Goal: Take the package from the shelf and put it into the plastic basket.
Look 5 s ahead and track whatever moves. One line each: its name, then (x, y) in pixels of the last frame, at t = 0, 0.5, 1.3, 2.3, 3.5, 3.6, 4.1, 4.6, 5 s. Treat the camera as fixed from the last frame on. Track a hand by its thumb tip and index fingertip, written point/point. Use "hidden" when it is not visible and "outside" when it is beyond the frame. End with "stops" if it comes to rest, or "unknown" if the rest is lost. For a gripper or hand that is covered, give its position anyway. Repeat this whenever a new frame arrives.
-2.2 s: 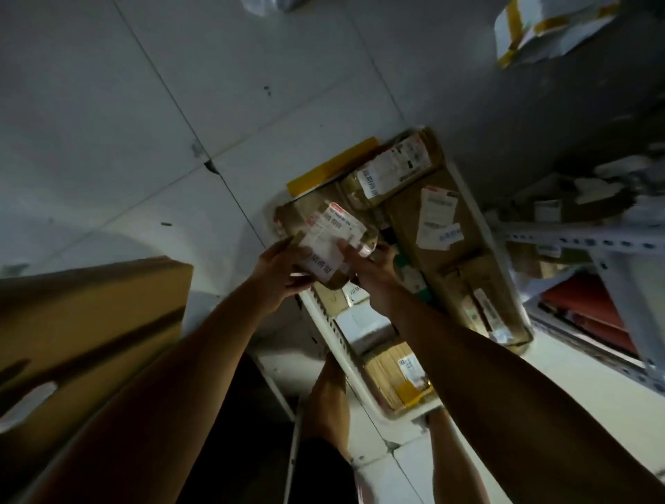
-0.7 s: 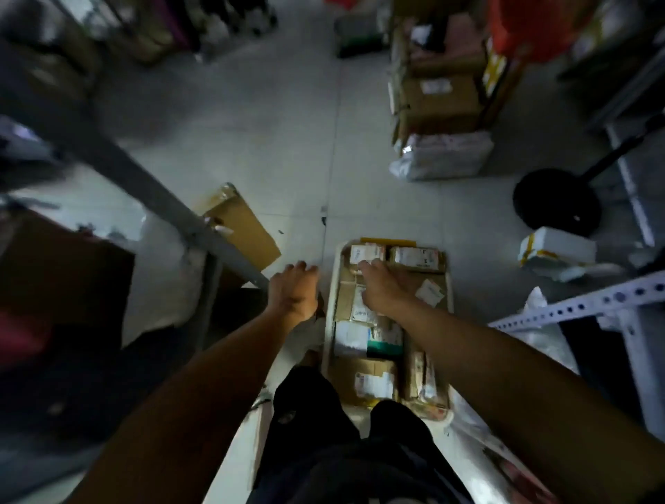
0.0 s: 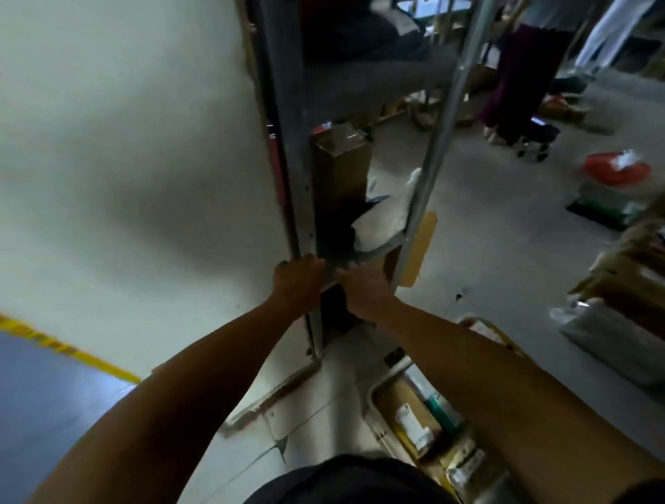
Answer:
left hand: (319, 286)/(322, 271) outside unknown
right hand: (350, 291)/(338, 270) (99, 408)/(67, 391) unknown

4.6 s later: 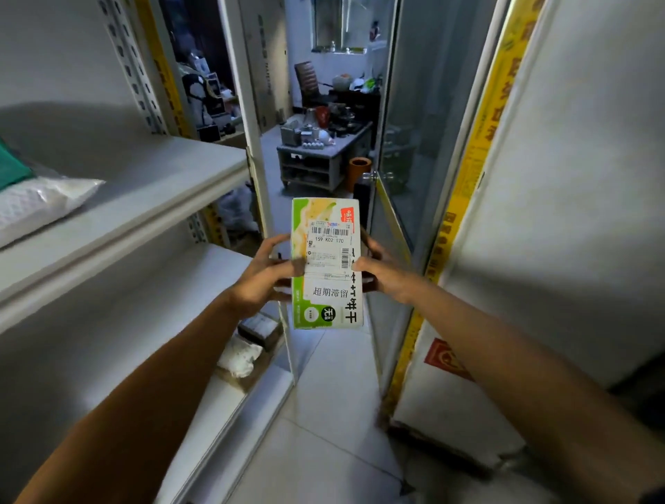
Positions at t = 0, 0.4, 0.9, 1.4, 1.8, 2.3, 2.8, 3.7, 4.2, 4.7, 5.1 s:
green and white biscuit box: (326, 263) (423, 325) (607, 451) outside outside outside outside outside outside stops
left hand: (306, 267)/(294, 242) (396, 323)/(390, 294) (580, 427)/(575, 400) outside outside outside outside outside outside outside (617, 458)/(620, 437)
right hand: (347, 268)/(355, 225) (442, 335)/(449, 296) (630, 476)/(647, 454) outside outside outside outside outside outside outside outside

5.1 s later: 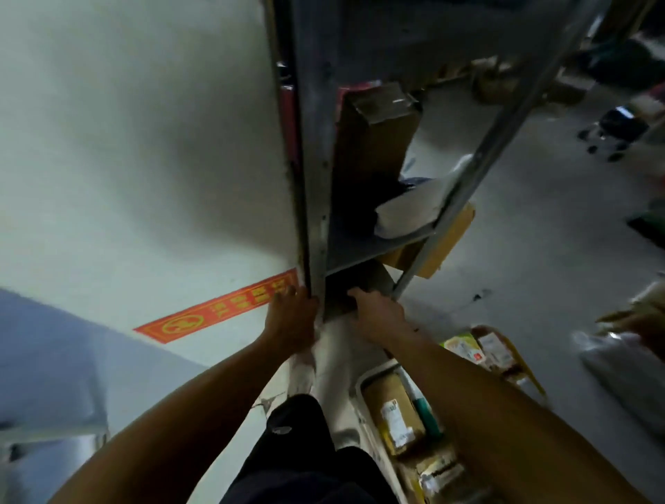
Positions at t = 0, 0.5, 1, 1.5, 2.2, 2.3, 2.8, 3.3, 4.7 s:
left hand: (312, 323)/(312, 299) (117, 419)/(117, 391) outside unknown
right hand: (354, 314)/(349, 291) (165, 380)/(156, 356) outside unknown

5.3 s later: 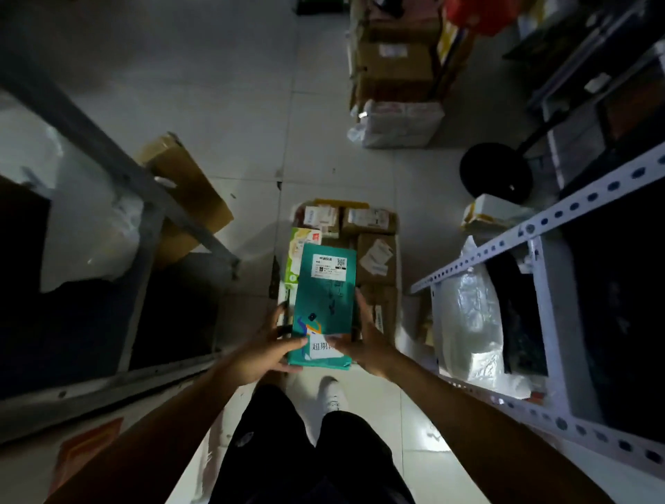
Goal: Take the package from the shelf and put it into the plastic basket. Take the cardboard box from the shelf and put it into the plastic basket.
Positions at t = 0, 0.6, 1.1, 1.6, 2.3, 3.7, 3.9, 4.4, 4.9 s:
small teal box: (324, 306) (330, 274) (336, 262) (335, 264) (328, 254) hidden hidden hidden hidden
left hand: (307, 343)/(296, 308) (319, 297)/(320, 277) (324, 284)/(323, 277) (315, 293)/(318, 285) (288, 281)/(293, 275) outside outside unknown
right hand: (325, 342)/(350, 291) (333, 302)/(342, 297) (342, 292)/(347, 280) (333, 289)/(346, 278) (315, 288)/(319, 277) outside outside unknown

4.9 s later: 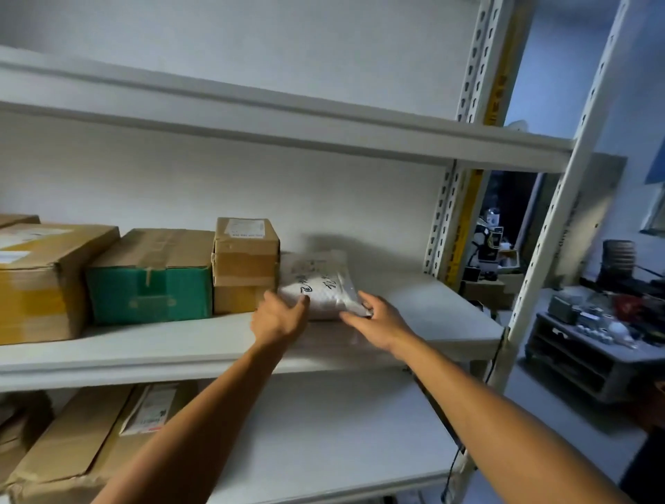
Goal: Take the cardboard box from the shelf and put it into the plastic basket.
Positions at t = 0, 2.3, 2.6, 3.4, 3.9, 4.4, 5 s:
white bubble mailer: (320, 288) (502, 503) outside outside outside (410, 356) (362, 294)
left hand: (304, 294)/(277, 301) outside outside/(431, 467) outside/(429, 484) outside/(392, 475) (384, 352)/(375, 350) (276, 295)/(272, 281)

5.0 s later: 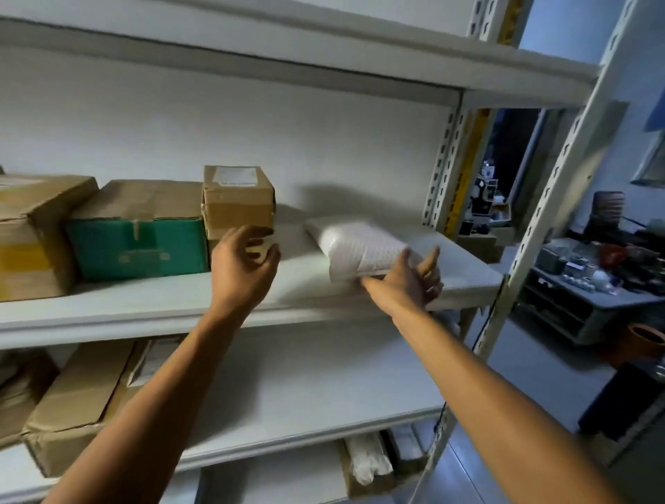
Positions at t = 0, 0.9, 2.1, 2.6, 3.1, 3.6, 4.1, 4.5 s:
white bubble mailer: (362, 247) (379, 251) (379, 251) hidden hidden hidden hidden hidden
brown cardboard box with white label: (239, 198) (269, 225) outside outside hidden hidden hidden hidden
left hand: (276, 246)/(271, 231) (240, 236)/(233, 230) outside outside unknown
right hand: (359, 277)/(404, 246) (293, 235)/(304, 242) outside unknown

